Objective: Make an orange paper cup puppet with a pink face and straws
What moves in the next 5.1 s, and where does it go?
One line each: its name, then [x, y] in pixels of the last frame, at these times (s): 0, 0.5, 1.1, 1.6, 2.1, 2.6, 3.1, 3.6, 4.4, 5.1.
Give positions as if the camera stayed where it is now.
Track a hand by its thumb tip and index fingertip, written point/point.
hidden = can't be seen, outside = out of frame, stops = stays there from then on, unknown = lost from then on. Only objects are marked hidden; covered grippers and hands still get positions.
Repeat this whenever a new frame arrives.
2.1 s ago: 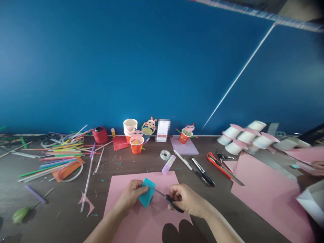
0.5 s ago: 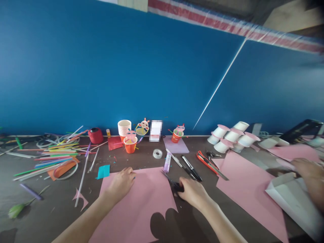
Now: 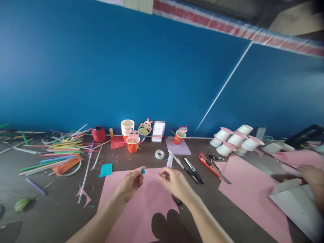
left hand: [141, 170]/[144, 168] [139, 170]/[140, 167] [143, 171]/[143, 169] [145, 175]/[143, 169] [143, 171]/[143, 176] stops
right hand: [161, 177]/[161, 175] [142, 168]/[142, 171] [143, 170]/[143, 174] [145, 172]/[145, 176] stops

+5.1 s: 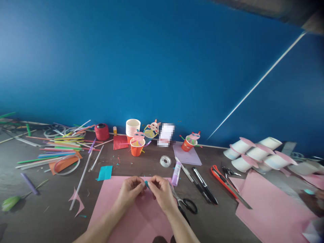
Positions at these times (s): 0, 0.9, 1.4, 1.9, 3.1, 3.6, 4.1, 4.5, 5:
black-handled scissors: [183, 202] [183, 202] [183, 202] [183, 202] [170, 195] [148, 177] [149, 176] [155, 173] [146, 195]
small teal paper strip: [146, 183] [147, 189] [146, 189] [143, 185] [138, 173] [139, 175] [141, 179] [143, 177] [138, 172]
left hand: [147, 182]/[145, 187] [147, 182]/[144, 188] [145, 183]/[144, 188] [143, 181]/[141, 187] [135, 173]/[133, 177] [138, 176]/[136, 181] [139, 176]/[140, 178] [140, 177]/[139, 182] [135, 173]/[136, 175]
right hand: [148, 181]/[148, 187] [147, 183]/[148, 188] [147, 182]/[148, 186] [170, 190]/[168, 193] [168, 196]/[169, 194] [141, 177]/[147, 174] [144, 178]/[147, 175] [149, 174]/[152, 172] [142, 200]/[145, 204]

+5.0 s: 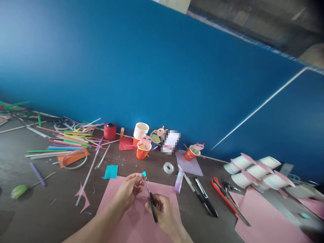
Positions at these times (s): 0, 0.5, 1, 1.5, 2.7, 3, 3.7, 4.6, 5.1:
black-handled scissors: [151, 198] [152, 198] [151, 198] [150, 198] [172, 189] [177, 189] [176, 196] [174, 202] [170, 205]
small teal paper strip: [144, 174] [146, 174] [146, 174] [146, 174] [154, 191] [154, 191] [149, 180] [151, 183] [151, 184]
left hand: [142, 175]/[142, 177] [142, 175]/[142, 179] [143, 175]/[143, 179] [143, 175]/[143, 179] [155, 190]/[153, 194] [156, 192]/[154, 194] [150, 182]/[147, 184] [153, 185]/[150, 188] [153, 185]/[150, 188]
right hand: [147, 203]/[150, 207] [146, 201]/[150, 213] [147, 200]/[153, 214] [146, 201]/[152, 213] [153, 191]/[155, 196] [154, 189]/[154, 195] [160, 203]/[166, 206] [157, 210]/[166, 211] [156, 210]/[166, 213]

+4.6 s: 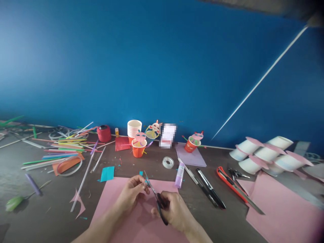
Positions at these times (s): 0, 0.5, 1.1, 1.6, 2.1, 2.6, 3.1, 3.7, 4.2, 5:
black-handled scissors: [157, 198] [157, 198] [157, 198] [157, 198] [162, 200] [163, 202] stops
left hand: [148, 182]/[145, 186] [147, 183]/[145, 186] [147, 183]/[146, 185] [146, 182]/[145, 185] [145, 181]/[143, 184] [142, 177]/[141, 181] stops
right hand: [155, 208]/[165, 208] [154, 209]/[165, 211] [153, 208]/[163, 212] [153, 208]/[162, 213] [157, 207]/[164, 216] [163, 209]/[166, 221] [162, 210]/[166, 222] [163, 210]/[166, 220] stops

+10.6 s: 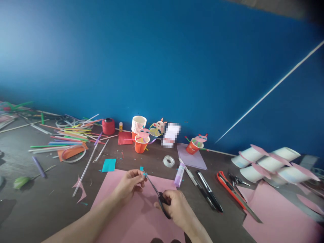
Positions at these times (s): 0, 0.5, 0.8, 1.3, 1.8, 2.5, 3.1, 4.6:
left hand: [146, 175]/[144, 178] [146, 175]/[144, 179] [146, 176]/[143, 179] [147, 176]/[144, 180] [146, 177]/[143, 179] [146, 177]/[143, 178] [143, 175]/[142, 175] [141, 170]/[141, 171]
right hand: [156, 202]/[166, 209] [157, 201]/[168, 207] [158, 203]/[168, 207] [159, 203]/[170, 207] [159, 203]/[171, 208] [159, 203]/[172, 208] [156, 200]/[166, 206] [157, 206]/[159, 214]

